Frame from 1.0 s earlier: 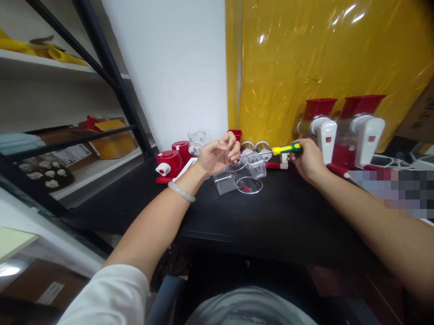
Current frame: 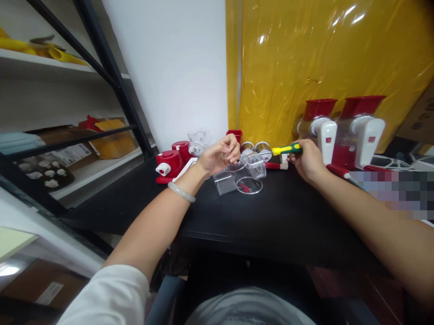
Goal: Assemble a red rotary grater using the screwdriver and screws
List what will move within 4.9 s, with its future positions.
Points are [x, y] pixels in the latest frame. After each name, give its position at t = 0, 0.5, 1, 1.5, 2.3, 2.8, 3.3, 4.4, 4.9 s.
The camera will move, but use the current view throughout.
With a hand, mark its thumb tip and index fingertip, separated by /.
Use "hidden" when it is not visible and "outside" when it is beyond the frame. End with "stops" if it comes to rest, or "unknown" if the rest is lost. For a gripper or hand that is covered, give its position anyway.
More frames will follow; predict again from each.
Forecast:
left hand: [232, 151]/[230, 150] [232, 152]/[228, 151] [229, 153]/[228, 151] [229, 152]/[229, 152] [243, 155]/[238, 155] [244, 159]/[236, 157] [245, 161]/[237, 156] stops

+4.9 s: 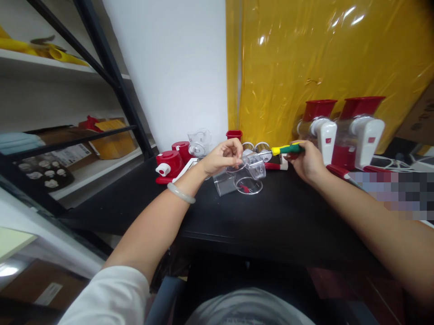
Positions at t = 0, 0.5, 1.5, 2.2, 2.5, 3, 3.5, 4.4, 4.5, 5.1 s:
left hand: [245, 164]/[236, 157] [245, 165]/[236, 157] [244, 152]/[237, 151] [249, 155]/[250, 159] stops

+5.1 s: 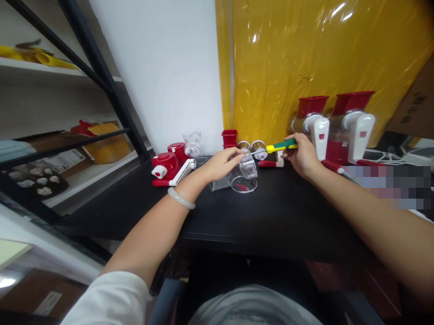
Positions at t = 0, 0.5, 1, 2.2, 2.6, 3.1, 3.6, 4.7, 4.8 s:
right hand: [292, 134]/[290, 140] [287, 140]/[290, 140] [295, 139]/[290, 140] [297, 137]/[288, 139] [295, 139]/[288, 139] [292, 140]/[289, 139] [290, 139]/[289, 139] [297, 130]/[289, 143] [300, 129]/[287, 142]

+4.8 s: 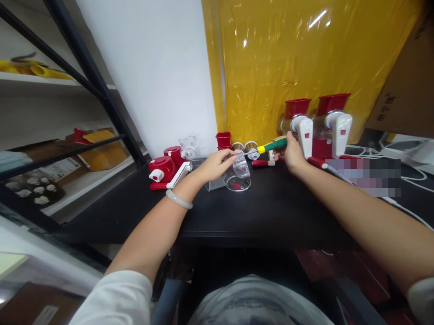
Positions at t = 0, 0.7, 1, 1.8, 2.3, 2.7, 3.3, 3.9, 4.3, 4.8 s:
right hand: [286, 130]/[276, 142] [280, 136]/[278, 139] [279, 133]/[279, 139] [281, 139]/[278, 139] [278, 135]/[278, 140] [282, 132]/[278, 141] [282, 138]/[278, 138] [278, 135]/[278, 139] [278, 132]/[278, 139] [282, 137]/[277, 139]

